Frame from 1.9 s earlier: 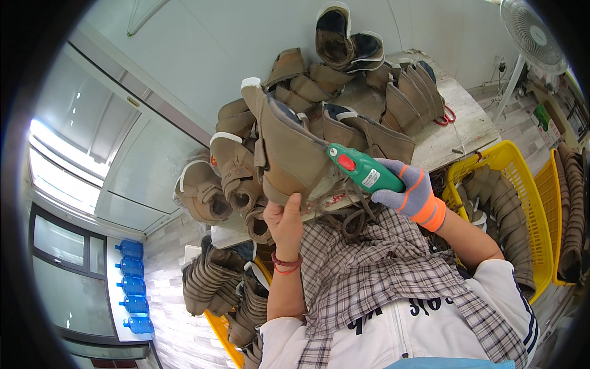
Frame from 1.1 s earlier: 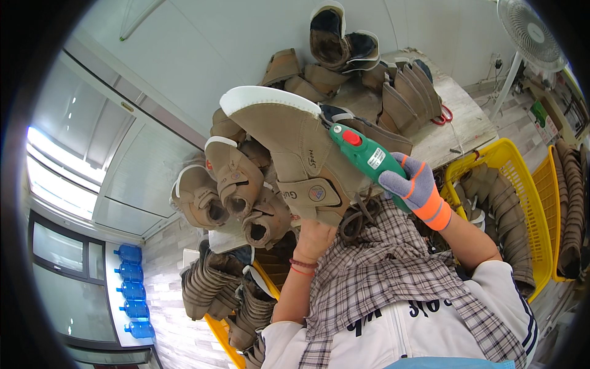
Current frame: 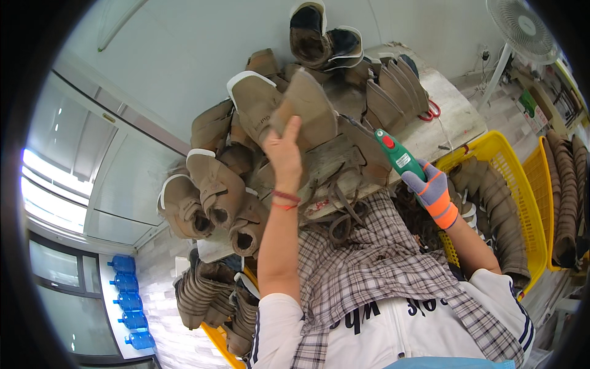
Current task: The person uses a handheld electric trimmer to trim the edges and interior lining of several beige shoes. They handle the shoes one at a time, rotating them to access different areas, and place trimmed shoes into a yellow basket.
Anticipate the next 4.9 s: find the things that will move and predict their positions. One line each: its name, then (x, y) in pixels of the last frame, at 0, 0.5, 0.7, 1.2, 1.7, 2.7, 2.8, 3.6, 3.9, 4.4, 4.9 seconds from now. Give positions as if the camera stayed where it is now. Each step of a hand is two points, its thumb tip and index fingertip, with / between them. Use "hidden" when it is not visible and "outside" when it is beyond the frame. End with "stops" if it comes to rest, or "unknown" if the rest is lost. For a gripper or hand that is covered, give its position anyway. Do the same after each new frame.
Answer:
green electric trimmer: (399, 157) (378, 173) (375, 177) (361, 179) (344, 178) (361, 146) (365, 141) (427, 151) (429, 155) (388, 191) (388, 196)
beige shoe upper: (304, 111) (261, 162) (267, 166) (267, 174) (250, 170) (293, 150) (292, 150) (248, 141) stops
beige shoe upper: (371, 155) (371, 155) (371, 155) (371, 155) (371, 155) hidden hidden (369, 156) (346, 155) (279, 194) (293, 191)
left hand: (297, 119)/(292, 112) (216, 164)/(230, 151) (223, 166)/(240, 153) (222, 175)/(236, 158) (245, 200)/(239, 173) (320, 210)/(323, 194) (320, 209)/(321, 194) (387, 176)/(386, 179) (342, 173)/(344, 166) (239, 189)/(249, 178) (254, 185)/(265, 176)
right hand: (404, 175)/(407, 164) (386, 197)/(398, 158) (382, 202)/(393, 161) (369, 206)/(378, 162) (355, 211)/(355, 164) (375, 161)/(368, 152) (378, 158)/(371, 149) (435, 161)/(429, 164) (433, 168)/(430, 162) (395, 214)/(403, 177) (395, 218)/(402, 181)

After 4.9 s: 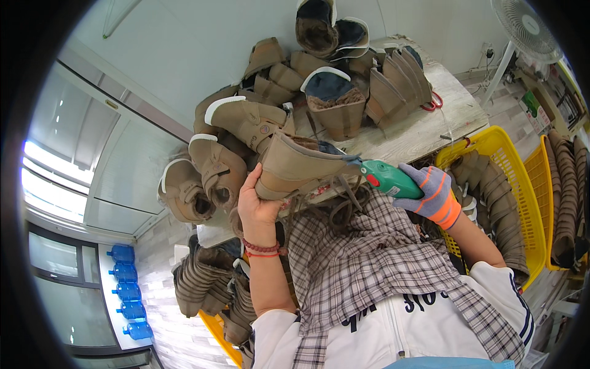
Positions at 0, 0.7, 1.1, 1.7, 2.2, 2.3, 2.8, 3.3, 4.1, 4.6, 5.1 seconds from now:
green electric trimmer: (391, 180) (380, 170) (378, 160) (378, 147) (400, 127) (411, 124) (437, 140) (432, 149) (396, 165) (386, 154) (381, 138)
beige shoe upper: (297, 166) (306, 138) (311, 123) (306, 113) (338, 125) (324, 102) (303, 58) stops
beige shoe upper: (336, 105) (336, 105) (336, 105) (336, 105) (336, 105) (336, 105) (336, 105) (331, 94) (312, 135) (308, 117) (305, 110)
left hand: (257, 165)/(268, 158) (272, 169)/(268, 143) (309, 172)/(293, 144) (327, 174)/(334, 159) (330, 187)/(334, 167) (309, 165)/(299, 142) (388, 126)/(380, 120) (301, 95)/(306, 89) (263, 139)/(276, 128) (287, 153)/(283, 129) (324, 171)/(325, 157)
right hand: (397, 203)/(405, 165) (386, 199)/(395, 157) (383, 189)/(390, 148) (386, 173)/(388, 145) (409, 145)/(402, 135) (419, 141)/(412, 134) (442, 150)/(438, 151) (431, 166)/(440, 149) (398, 191)/(412, 152) (391, 184)/(399, 143) (389, 164)/(391, 139)

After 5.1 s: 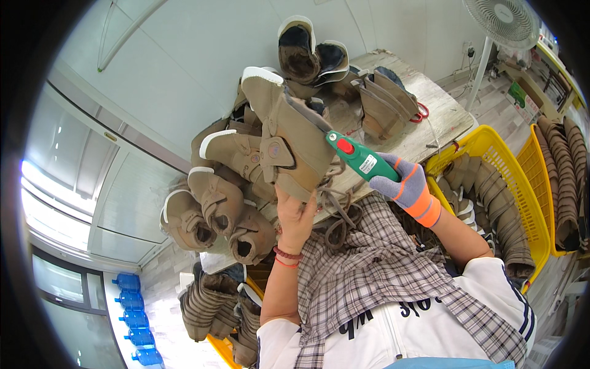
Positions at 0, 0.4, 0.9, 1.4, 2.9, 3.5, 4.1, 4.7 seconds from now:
green electric trimmer: (361, 159) (367, 152) (378, 152) (427, 150) (376, 183) (367, 180) (362, 161) (379, 143)
beige shoe upper: (290, 138) (299, 142) (288, 140) (238, 123) stops
beige shoe upper: (378, 118) (378, 118) (378, 118) (380, 115) (280, 172) (289, 162) (297, 140) (317, 140)
left hand: (312, 195)/(311, 182) (324, 207)/(328, 197) (309, 197)/(308, 181) (377, 142)/(372, 139) (241, 180)/(244, 173) (258, 181)/(260, 164) (314, 188)/(310, 174) (328, 201)/(331, 187)
right hand: (371, 183)/(372, 158) (376, 169)/(373, 157) (385, 165)/(383, 156) (431, 161)/(427, 161) (385, 205)/(390, 168) (373, 206)/(380, 164) (370, 187)/(374, 156) (387, 159)/(384, 151)

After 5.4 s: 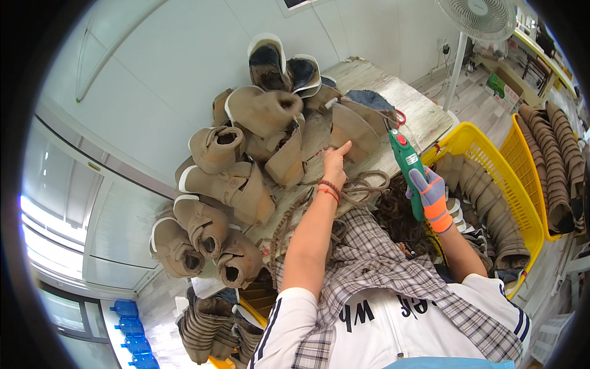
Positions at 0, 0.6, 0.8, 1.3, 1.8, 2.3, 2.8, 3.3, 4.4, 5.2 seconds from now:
green electric trimmer: (407, 161) (366, 195) (363, 200) (359, 202) (354, 194) (346, 180) (354, 166) (361, 167) (402, 168) (367, 192)
beige shoe upper: (352, 134) (267, 188) (267, 191) (279, 191) (266, 172) (280, 159) (284, 150) (292, 160) (250, 105) (250, 105)
beige shoe upper: (373, 109) (373, 109) (373, 109) (373, 109) (373, 109) (373, 109) (373, 109) (373, 109) (302, 148) (273, 182)
left hand: (346, 143)/(343, 141) (230, 186)/(242, 177) (230, 192)/(242, 182) (243, 192)/(253, 184) (240, 200)/(240, 179) (285, 202)/(279, 184) (306, 211)/(309, 199) (310, 215)/(309, 200) (258, 142)/(271, 137) (239, 177)/(251, 169)
right hand: (412, 172)/(409, 170) (374, 215)/(379, 182) (372, 219)/(376, 185) (367, 224)/(372, 185) (361, 221)/(366, 181) (354, 206)/(356, 173) (360, 185)/(359, 172) (367, 183)/(365, 174) (403, 188)/(413, 163) (373, 214)/(380, 179)

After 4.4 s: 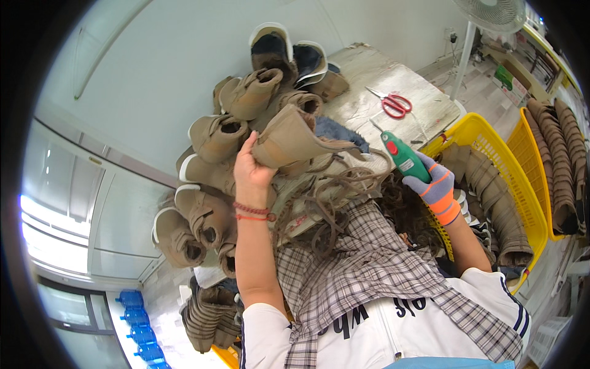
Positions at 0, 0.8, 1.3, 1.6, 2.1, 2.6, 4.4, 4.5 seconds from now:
green electric trimmer: (405, 158) (367, 183) (365, 184) (362, 176) (358, 164) (363, 162) (390, 133) (389, 133)
beige shoe upper: (295, 140) (276, 167) (284, 163) (280, 154) (296, 146) (291, 136) (209, 144) (207, 146)
left hand: (255, 132)/(269, 127) (236, 168)/(249, 160) (243, 167)/(254, 155) (251, 176)/(255, 155) (291, 185)/(288, 163) (313, 188)/(311, 177) (257, 145)/(240, 144) (258, 147)/(241, 145)
right hand: (406, 179)/(416, 153) (374, 207)/(382, 170) (372, 210)/(381, 170) (368, 205)/(376, 169) (365, 190)/(368, 163) (368, 185)/(372, 162) (385, 133)/(392, 141) (383, 133)/(392, 137)

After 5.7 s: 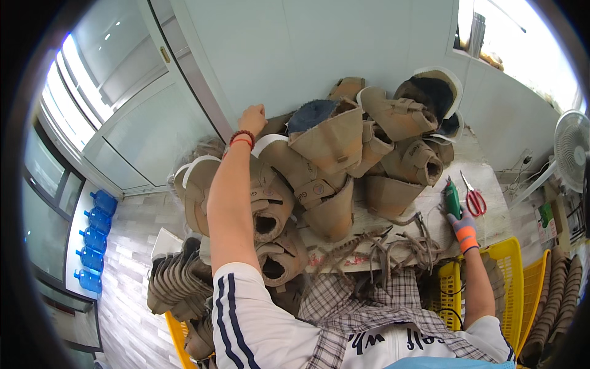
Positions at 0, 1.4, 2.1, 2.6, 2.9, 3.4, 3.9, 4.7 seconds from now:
green electric trimmer: (452, 198) (498, 228) (458, 245) (432, 257) (419, 270) (414, 278) (411, 286) (408, 278)
beige shoe upper: hidden (386, 227) (401, 228) (319, 225) (320, 233) (332, 237) (339, 248) (340, 231)
beige shoe upper: hidden (429, 211) (433, 225) stops
left hand: (265, 123)/(263, 119) (427, 252)/(429, 250) (387, 257)/(386, 248) (258, 233)/(273, 217) (262, 229)/(278, 217) (271, 232)/(290, 222) (275, 253)/(291, 234) (329, 290)/(326, 263)
right hand: (450, 216)/(460, 207) (488, 233)/(490, 236) (452, 257)/(454, 253) (427, 278)/(443, 253) (420, 288)/(440, 260) (415, 295)/(435, 267) (411, 302)/(430, 274) (403, 303)/(424, 267)

